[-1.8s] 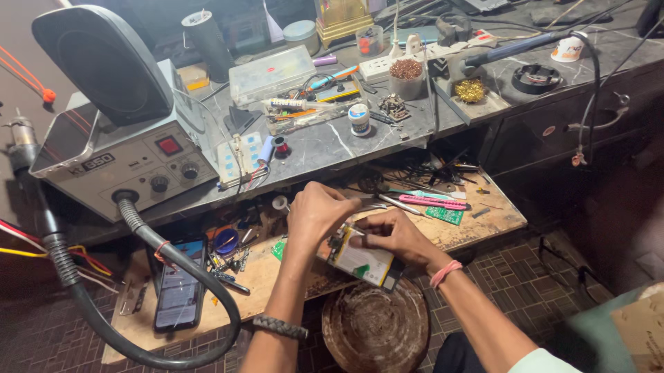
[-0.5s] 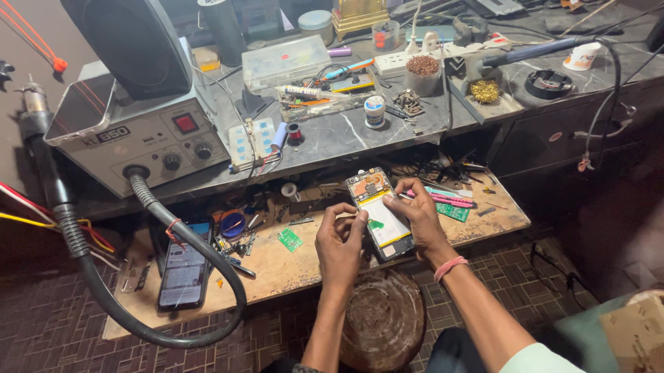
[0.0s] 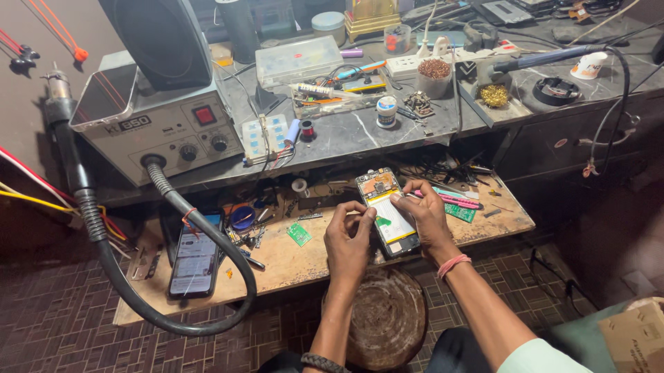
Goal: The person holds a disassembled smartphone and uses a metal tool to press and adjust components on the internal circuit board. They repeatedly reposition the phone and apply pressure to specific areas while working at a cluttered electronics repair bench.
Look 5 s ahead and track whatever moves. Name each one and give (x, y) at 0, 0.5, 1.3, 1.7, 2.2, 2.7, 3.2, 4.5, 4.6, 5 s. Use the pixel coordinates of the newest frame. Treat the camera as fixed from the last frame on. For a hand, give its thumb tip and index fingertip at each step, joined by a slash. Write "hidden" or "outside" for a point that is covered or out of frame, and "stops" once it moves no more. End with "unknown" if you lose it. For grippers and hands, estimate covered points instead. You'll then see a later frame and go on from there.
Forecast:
disassembled smartphone: (389, 212) (385, 214) (389, 217) (390, 217) (389, 217) (388, 195) (386, 199) (374, 202) stops
left hand: (372, 211)/(366, 211) (369, 213)/(363, 214) (371, 215)/(367, 195) (376, 216)/(369, 198) (371, 212)/(367, 199) (389, 230)/(374, 207) (365, 214)/(364, 205) (333, 203)/(354, 203) (331, 202)/(356, 203) (354, 208)/(358, 200)
right hand: (395, 198)/(405, 190) (394, 197)/(402, 193) (401, 193)/(390, 198) (406, 191)/(395, 195) (398, 192)/(393, 198) (409, 186)/(402, 182) (396, 198)/(401, 184) (417, 179)/(399, 181) stops

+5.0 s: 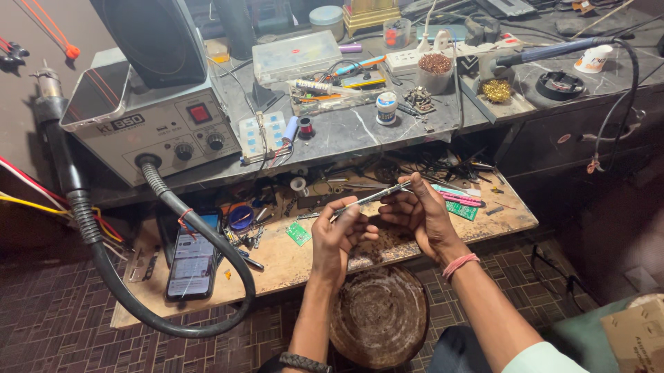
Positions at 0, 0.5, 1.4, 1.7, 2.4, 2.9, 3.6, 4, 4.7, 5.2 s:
disassembled smartphone: (371, 199) (372, 192) (365, 196) (374, 200) (394, 208) (394, 216) (386, 206) (386, 208) (383, 206) (388, 211)
left hand: (352, 207)/(356, 199) (357, 207)/(356, 201) (344, 203)/(346, 206) (354, 208)/(353, 209) (374, 225)/(377, 207) (375, 244)/(386, 213) (363, 212)/(354, 196) (365, 213)/(358, 195) (360, 210)/(355, 194) (364, 213)/(360, 196)
right hand: (419, 177)/(401, 182) (394, 195)/(400, 187) (390, 195)/(396, 190) (383, 206)/(392, 190) (425, 213)/(421, 190) (423, 194)/(416, 202) (429, 182)/(412, 182) (417, 189)/(408, 189) (430, 187)/(416, 188) (410, 199)/(400, 200)

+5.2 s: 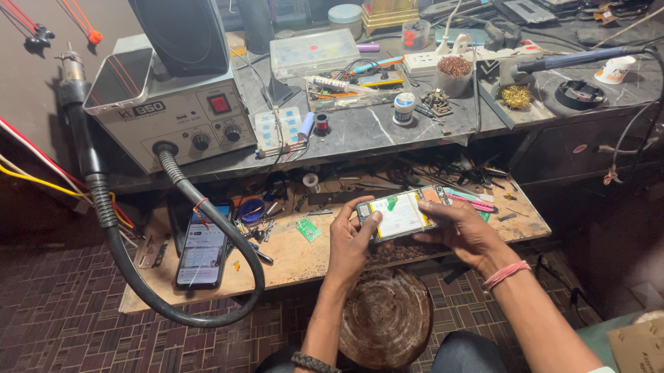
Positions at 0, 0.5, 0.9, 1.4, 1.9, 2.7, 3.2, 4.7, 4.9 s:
disassembled smartphone: (403, 213) (404, 236) (426, 198) (420, 207) (412, 210) (407, 215) (406, 214) (411, 220) (410, 223)
left hand: (380, 213)/(375, 197) (379, 220)/(382, 200) (341, 201)/(356, 200) (356, 204)/(359, 205) (353, 193)/(346, 185) (365, 186)/(363, 186) (385, 208)/(381, 199) (364, 204)/(374, 217) (364, 207)/(374, 216)
right hand: (425, 203)/(415, 203) (416, 219)/(404, 224) (433, 194)/(419, 186) (424, 196)/(411, 188) (411, 199)/(403, 194) (402, 204)/(399, 199) (403, 203)/(399, 198) (405, 210)/(396, 203) (403, 210)/(396, 205)

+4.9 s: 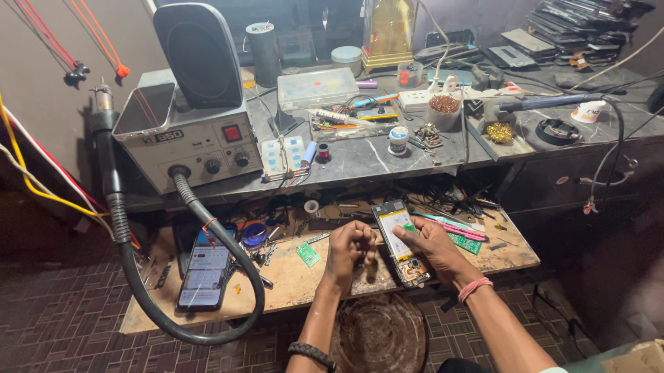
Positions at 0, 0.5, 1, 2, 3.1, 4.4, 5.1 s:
disassembled smartphone: (402, 243) (404, 239) (405, 240) (400, 258) (397, 271) (398, 234) (395, 233)
thin rubber band: hidden (368, 224) (382, 227) (367, 219) (380, 256) (391, 218) (387, 218)
left hand: (359, 227)/(368, 236) (363, 227)/(373, 209) (390, 231)/(384, 214) (373, 224)/(365, 205) (379, 231)/(382, 234) (380, 230)/(377, 224) (374, 228)/(368, 228)
right hand: (395, 231)/(389, 226) (399, 225)/(393, 222) (404, 229)/(397, 221) (388, 247)/(381, 237) (388, 257)/(391, 259) (399, 223)/(389, 222) (397, 222)/(387, 218)

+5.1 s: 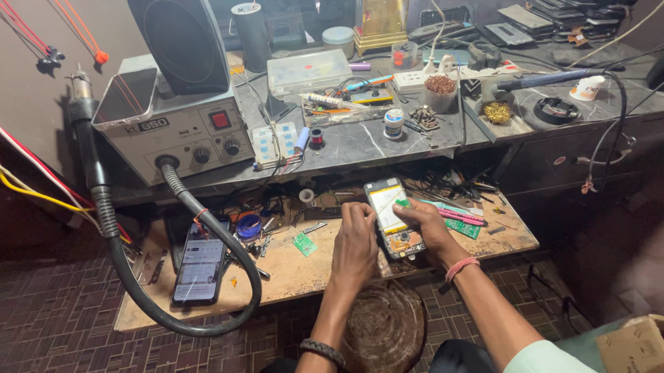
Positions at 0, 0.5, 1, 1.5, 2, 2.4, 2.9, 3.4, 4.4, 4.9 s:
thin rubber band: (386, 204) (384, 204) (386, 201) (370, 210) hidden hidden hidden hidden (359, 216) (340, 207)
left hand: (373, 215)/(367, 215) (373, 218)/(370, 207) (363, 235)/(366, 207) (359, 214)/(361, 217) (376, 214)/(366, 219) (374, 215)/(367, 219) (378, 215)/(369, 219) (366, 209)/(361, 213) (315, 223)/(321, 236) (332, 202)/(327, 187)
right hand: (396, 207)/(386, 204) (392, 210)/(384, 200) (395, 208)/(389, 199) (396, 205)/(389, 194) (394, 210)/(387, 196) (392, 211)/(393, 200) (394, 208)/(400, 195) (389, 212)/(381, 207) stops

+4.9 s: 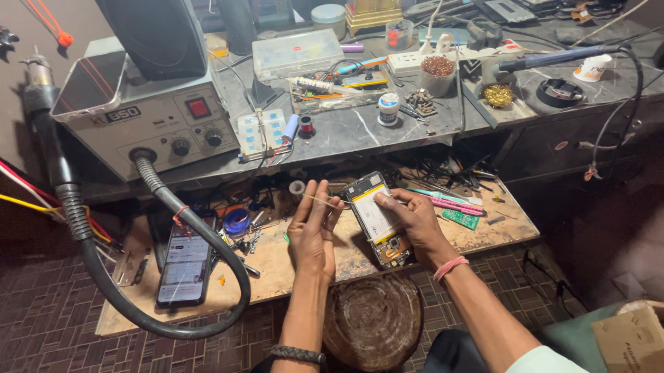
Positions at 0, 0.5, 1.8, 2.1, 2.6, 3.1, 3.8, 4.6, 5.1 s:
thin rubber band: (330, 203) (366, 204) (378, 202) hidden hidden hidden hidden hidden hidden
left hand: (321, 199)/(316, 182) (365, 191)/(354, 189) (377, 184)/(369, 196) (348, 183)/(363, 186) (355, 206)/(363, 186) (366, 208)/(353, 190) (372, 204)/(361, 208) stops
right hand: (380, 200)/(374, 201) (378, 208)/(369, 203) (375, 210)/(376, 212) (380, 203)/(384, 183) (385, 198)/(394, 185) (384, 197)/(396, 185) (385, 197)/(397, 190) stops

